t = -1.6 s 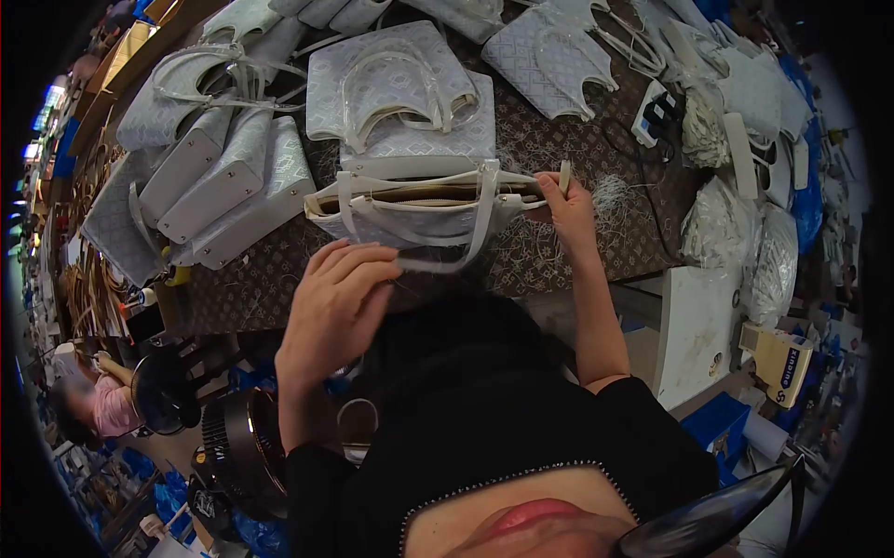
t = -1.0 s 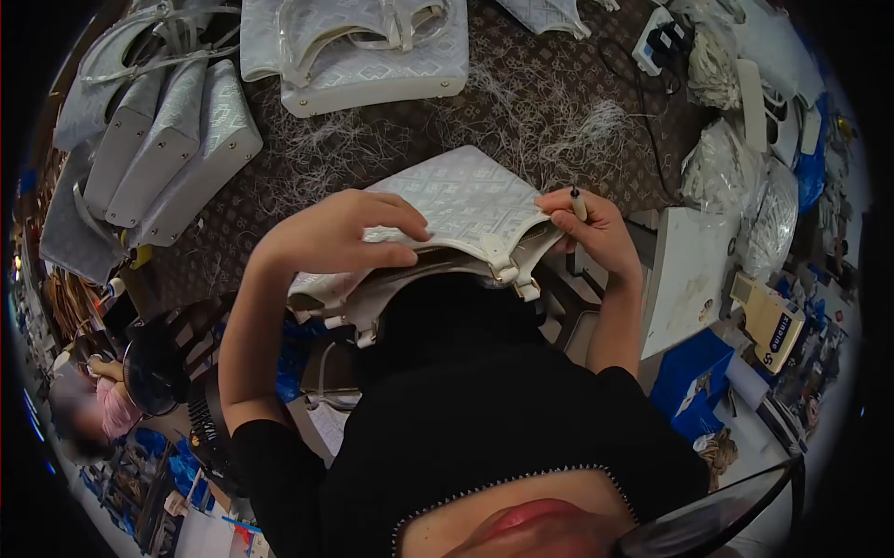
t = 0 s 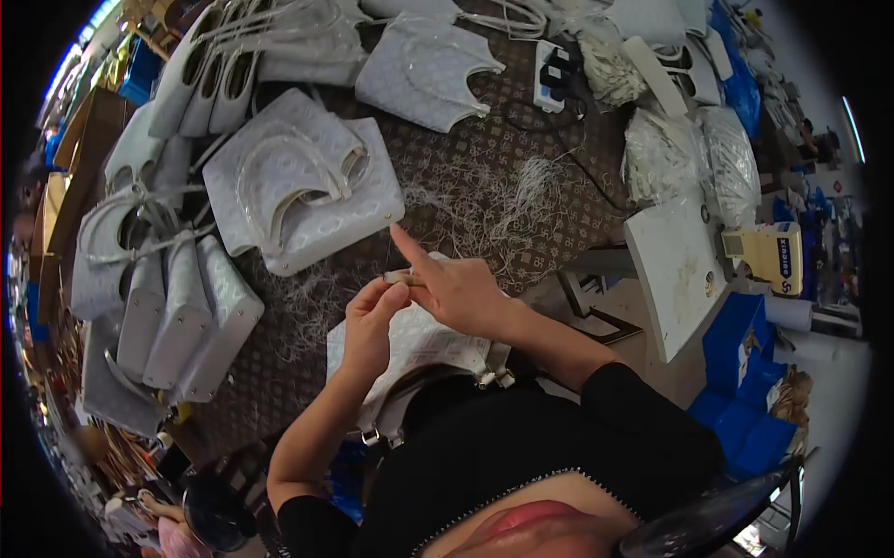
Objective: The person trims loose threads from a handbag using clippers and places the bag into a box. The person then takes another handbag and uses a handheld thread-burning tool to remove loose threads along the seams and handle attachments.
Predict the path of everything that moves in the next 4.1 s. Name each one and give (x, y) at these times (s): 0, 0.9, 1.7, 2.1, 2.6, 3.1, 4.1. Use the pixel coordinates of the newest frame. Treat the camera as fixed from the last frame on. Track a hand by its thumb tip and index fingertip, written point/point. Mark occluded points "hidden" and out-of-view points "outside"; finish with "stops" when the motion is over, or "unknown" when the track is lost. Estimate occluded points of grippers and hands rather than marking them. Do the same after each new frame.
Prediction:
white patterned handbag: (416, 346) (402, 335) stops
cream and silver thread-burning pen: (408, 279) (463, 242) (515, 299) (516, 298) (520, 328) (524, 333) (525, 335)
left hand: (397, 285)/(409, 278) (443, 362)/(441, 312) (455, 372)/(464, 356) (472, 375)/(477, 366) (466, 374)/(469, 369) stops
right hand: (402, 292)/(402, 221) (460, 241)/(438, 231) (501, 307)/(497, 312) (508, 298)/(501, 306) (504, 360)/(496, 350) (506, 362)/(498, 357) (506, 363)/(499, 357)

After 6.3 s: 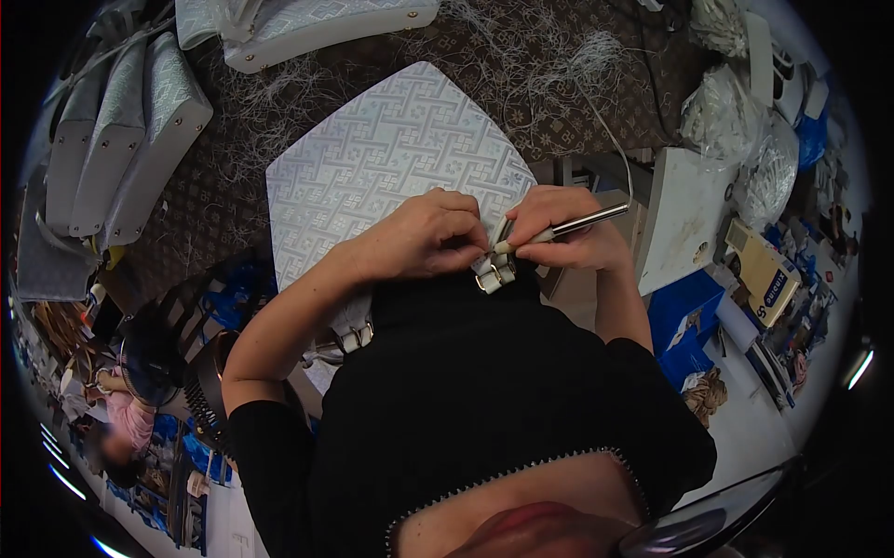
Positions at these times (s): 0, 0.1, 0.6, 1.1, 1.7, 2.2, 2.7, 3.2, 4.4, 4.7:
cream and silver thread-burning pen: (560, 229) (560, 229) (561, 229) (566, 223) (560, 228) (559, 230) (563, 222) (543, 224) (540, 229) (545, 215)
left hand: (474, 254)/(478, 248) (473, 253)/(478, 247) (471, 256)/(480, 246) (475, 259)/(480, 252) (474, 255)/(477, 249) (475, 255)/(477, 248) (459, 248)/(470, 235) (443, 264)/(451, 257) (450, 257)/(453, 247) (324, 316)/(336, 232)
right hand: (522, 257)/(517, 244) (521, 256)/(517, 243) (524, 255)/(517, 245) (530, 253)/(524, 241) (523, 257)/(517, 246) (523, 257)/(516, 243) (527, 249)/(521, 237) (506, 259)/(498, 248) (502, 259)/(495, 249) (507, 248)/(500, 236)

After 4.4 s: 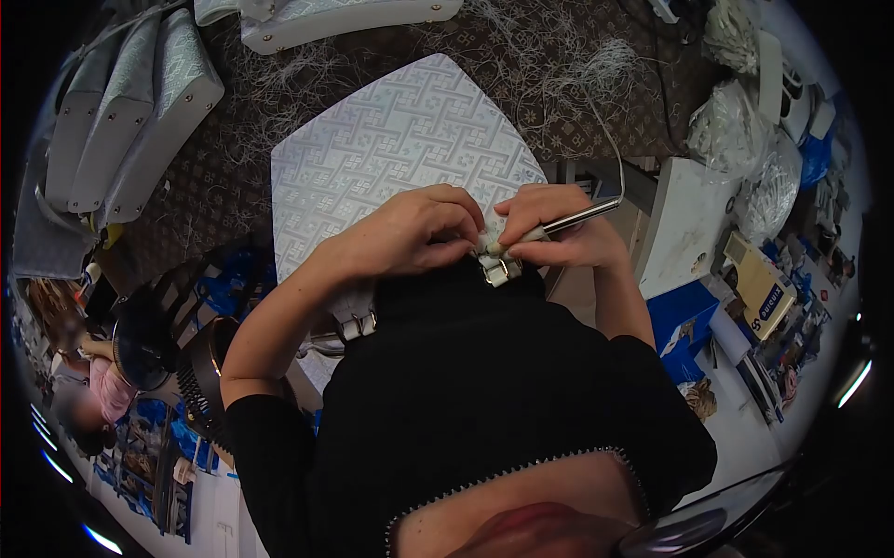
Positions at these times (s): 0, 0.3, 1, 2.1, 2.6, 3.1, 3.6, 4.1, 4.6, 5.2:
white patterned handbag: (405, 174) (399, 172) (392, 160) (398, 149) (395, 150) (395, 149) (394, 151) (396, 151) (397, 152) (373, 160)
cream and silver thread-burning pen: (555, 227) (561, 214) (461, 200) (477, 216) (478, 209) (473, 212) (467, 218) (468, 218) (470, 220) (440, 206)
left hand: (463, 250)/(466, 240) (330, 304)/(349, 218) (357, 273)/(375, 226) (379, 249)/(371, 245) (377, 259)/(382, 244) (375, 252)/(369, 248) (377, 256)/(369, 251) (377, 255)/(371, 250) (379, 255)/(373, 251) (356, 273)/(362, 256)
right hand: (515, 254)/(509, 244) (521, 244)/(515, 232) (430, 209)/(419, 186) (446, 253)/(437, 238) (452, 248)/(436, 233) (440, 251)/(427, 231) (435, 260)/(420, 242) (433, 261)/(420, 241) (434, 260)/(419, 241) (411, 241)/(401, 233)

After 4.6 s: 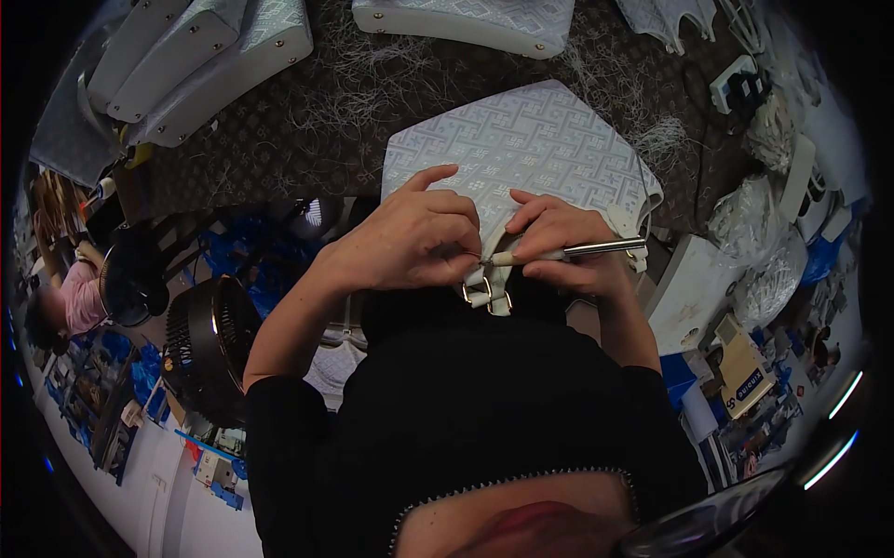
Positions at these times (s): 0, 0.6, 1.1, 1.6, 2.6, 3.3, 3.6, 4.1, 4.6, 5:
white patterned handbag: (518, 173) (504, 173) (498, 174) (496, 176) (530, 146) (527, 136) (536, 135) (511, 144) (506, 164) (507, 158)
cream and silver thread-burning pen: (567, 251) (557, 234) (545, 238) (543, 237) (721, 218) (702, 126) (697, 133) (647, 124) (636, 128) (639, 125)
left hand: (470, 260)/(466, 255) (448, 271)/(458, 257) (448, 263)/(444, 260) (448, 265)/(444, 262) (427, 166)/(444, 132) (369, 18)/outside (592, 202)/(614, 156) (551, 181)/(542, 162) (574, 134)/(555, 120) (566, 135)/(559, 119)
right hand: (524, 278)/(518, 258) (522, 256)/(511, 246) (505, 267)/(496, 256) (503, 266)/(495, 256) (708, 207)/(704, 166) (686, 100)/(681, 74) (674, 110)/(689, 78) (593, 102)/(605, 62) (596, 107)/(598, 80) (600, 102)/(601, 75)

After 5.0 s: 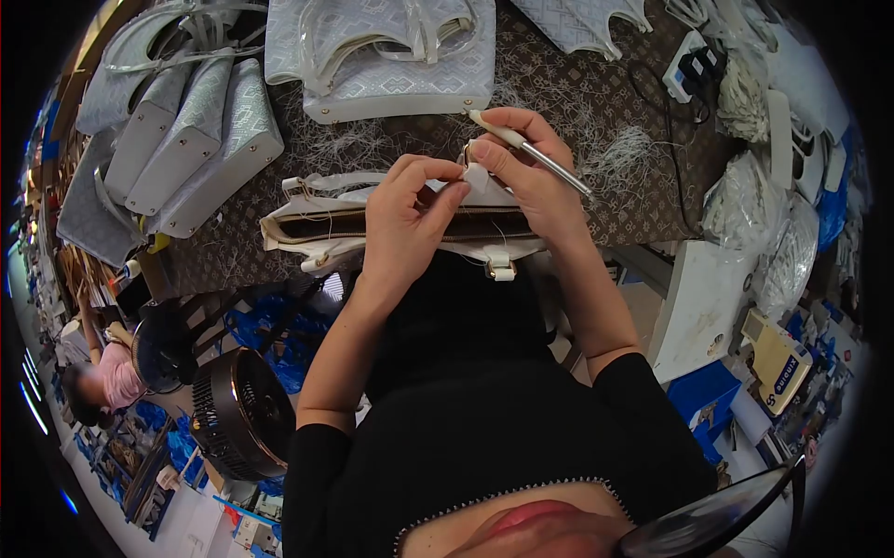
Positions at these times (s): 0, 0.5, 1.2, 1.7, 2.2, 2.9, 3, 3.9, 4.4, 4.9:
white patterned handbag: (412, 223) (407, 219) (405, 219) (408, 217) (406, 213) (407, 214) (409, 214) (409, 208) stops
left hand: (464, 186)/(455, 174) (470, 195)/(451, 179) (456, 183)/(455, 176) (462, 182)/(453, 161) (453, 195)/(447, 191) (457, 185)/(452, 175) (452, 191)/(446, 182) (455, 180)/(451, 179) stops

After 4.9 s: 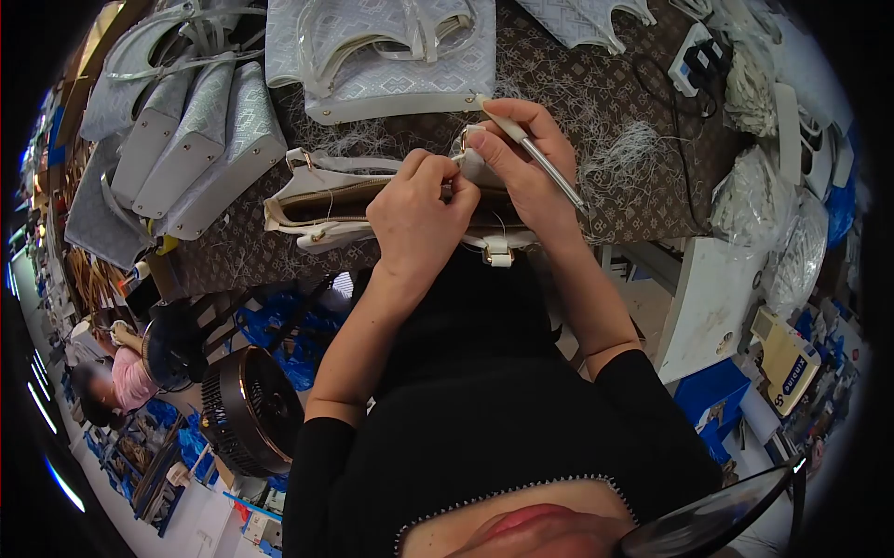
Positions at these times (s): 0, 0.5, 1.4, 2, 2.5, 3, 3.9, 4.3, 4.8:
cream and silver thread-burning pen: (532, 151) (532, 148) (533, 152) (531, 149) (532, 147) (532, 143) (603, 173) (574, 191) (568, 189)
left hand: (458, 179)/(451, 178) (460, 182)/(453, 181) (465, 185)/(446, 177) (457, 186)/(450, 185) (451, 214)/(445, 210) (442, 204)/(428, 195) (472, 180)/(468, 179) (471, 182)/(468, 180) unknown
right hand: (474, 138)/(486, 105) (474, 135)/(486, 103) (474, 142)/(486, 109) (473, 141)/(485, 108) (470, 139)/(485, 106) (471, 137)/(485, 105) (570, 155)/(562, 129) (529, 186)/(527, 168) (521, 186)/(522, 167)

